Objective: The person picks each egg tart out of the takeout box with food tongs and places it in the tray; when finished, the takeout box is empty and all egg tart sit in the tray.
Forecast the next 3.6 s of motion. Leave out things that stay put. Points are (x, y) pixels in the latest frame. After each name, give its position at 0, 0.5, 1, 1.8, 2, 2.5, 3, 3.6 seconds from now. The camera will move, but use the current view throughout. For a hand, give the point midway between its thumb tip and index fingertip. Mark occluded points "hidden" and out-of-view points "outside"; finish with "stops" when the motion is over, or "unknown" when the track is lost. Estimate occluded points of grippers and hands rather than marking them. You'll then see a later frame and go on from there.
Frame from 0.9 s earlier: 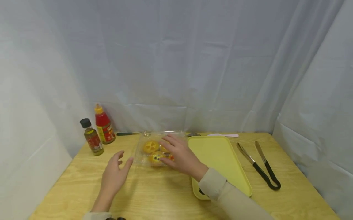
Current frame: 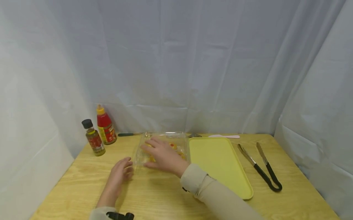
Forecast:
clear plastic takeout box lid: (164, 147) (163, 147) (163, 147) (163, 147) (162, 147) (163, 143) (163, 132) (164, 121)
left hand: (125, 156) (130, 159) (132, 161) stops
right hand: (139, 154) (139, 157) (142, 157) (144, 158) (144, 157) (145, 148) (158, 131) (175, 114)

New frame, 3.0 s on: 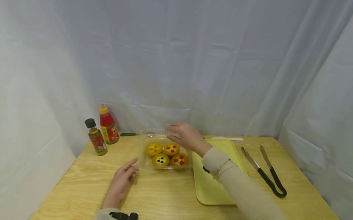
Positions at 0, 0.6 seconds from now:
clear plastic takeout box lid: (167, 134) (168, 123)
right hand: (161, 132) (178, 115)

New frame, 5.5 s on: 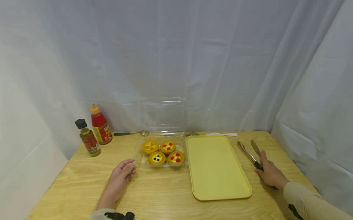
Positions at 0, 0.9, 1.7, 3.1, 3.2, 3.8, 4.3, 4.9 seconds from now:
metal tongs with black handles: (259, 161) (234, 151) (208, 147) (171, 149) (171, 149) (170, 149) (173, 144) (190, 141)
egg tart with yellow fruit: (151, 147) (151, 147) (151, 147) (151, 147) (150, 147) (150, 147) (153, 142) (168, 136)
right hand: (252, 157) (228, 150) (198, 145) (162, 151) (162, 151) (162, 152) (164, 145) (181, 141)

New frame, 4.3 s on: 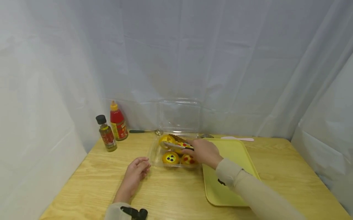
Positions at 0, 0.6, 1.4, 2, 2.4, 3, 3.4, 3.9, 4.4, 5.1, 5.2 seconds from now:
metal tongs with black handles: (188, 145) (206, 143) (232, 147) (232, 151) (230, 151) (229, 146) (219, 146) (207, 149) (204, 150) (200, 150) (200, 150)
egg tart with yellow fruit: (167, 142) (183, 136) (210, 138) (212, 145) stops
right hand: (178, 145) (196, 143) (221, 147) (222, 151) (221, 151) (220, 144) (210, 145) (200, 148) (195, 149) (192, 149) (191, 149)

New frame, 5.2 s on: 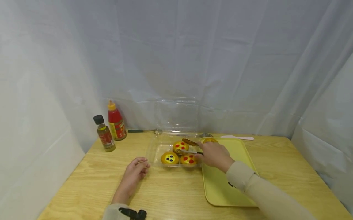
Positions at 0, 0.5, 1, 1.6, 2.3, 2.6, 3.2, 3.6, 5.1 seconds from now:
metal tongs with black handles: (199, 150) (198, 150) (202, 149) (214, 148) (238, 147) (245, 149) (248, 150) (247, 152) (218, 152)
egg tart with red berries: (181, 147) (180, 147) (181, 144) (192, 141) (215, 137) (224, 139) (230, 144) stops
right hand: (191, 149) (190, 149) (192, 148) (204, 147) (227, 145) (234, 147) (238, 149) (238, 150) (205, 150)

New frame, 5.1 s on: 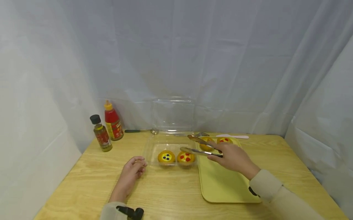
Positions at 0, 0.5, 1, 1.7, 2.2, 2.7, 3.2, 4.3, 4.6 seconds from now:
metal tongs with black handles: (213, 150) (198, 152) (193, 153) (191, 153) (191, 153) (190, 153) (194, 150) (229, 150) (234, 154)
egg tart with blueberries: (167, 157) (167, 157) (167, 157) (167, 157) (167, 156) (168, 154) (170, 148) (203, 142) (208, 145)
right hand: (201, 149) (187, 152) (183, 152) (182, 153) (181, 153) (180, 153) (184, 150) (217, 149) (222, 151)

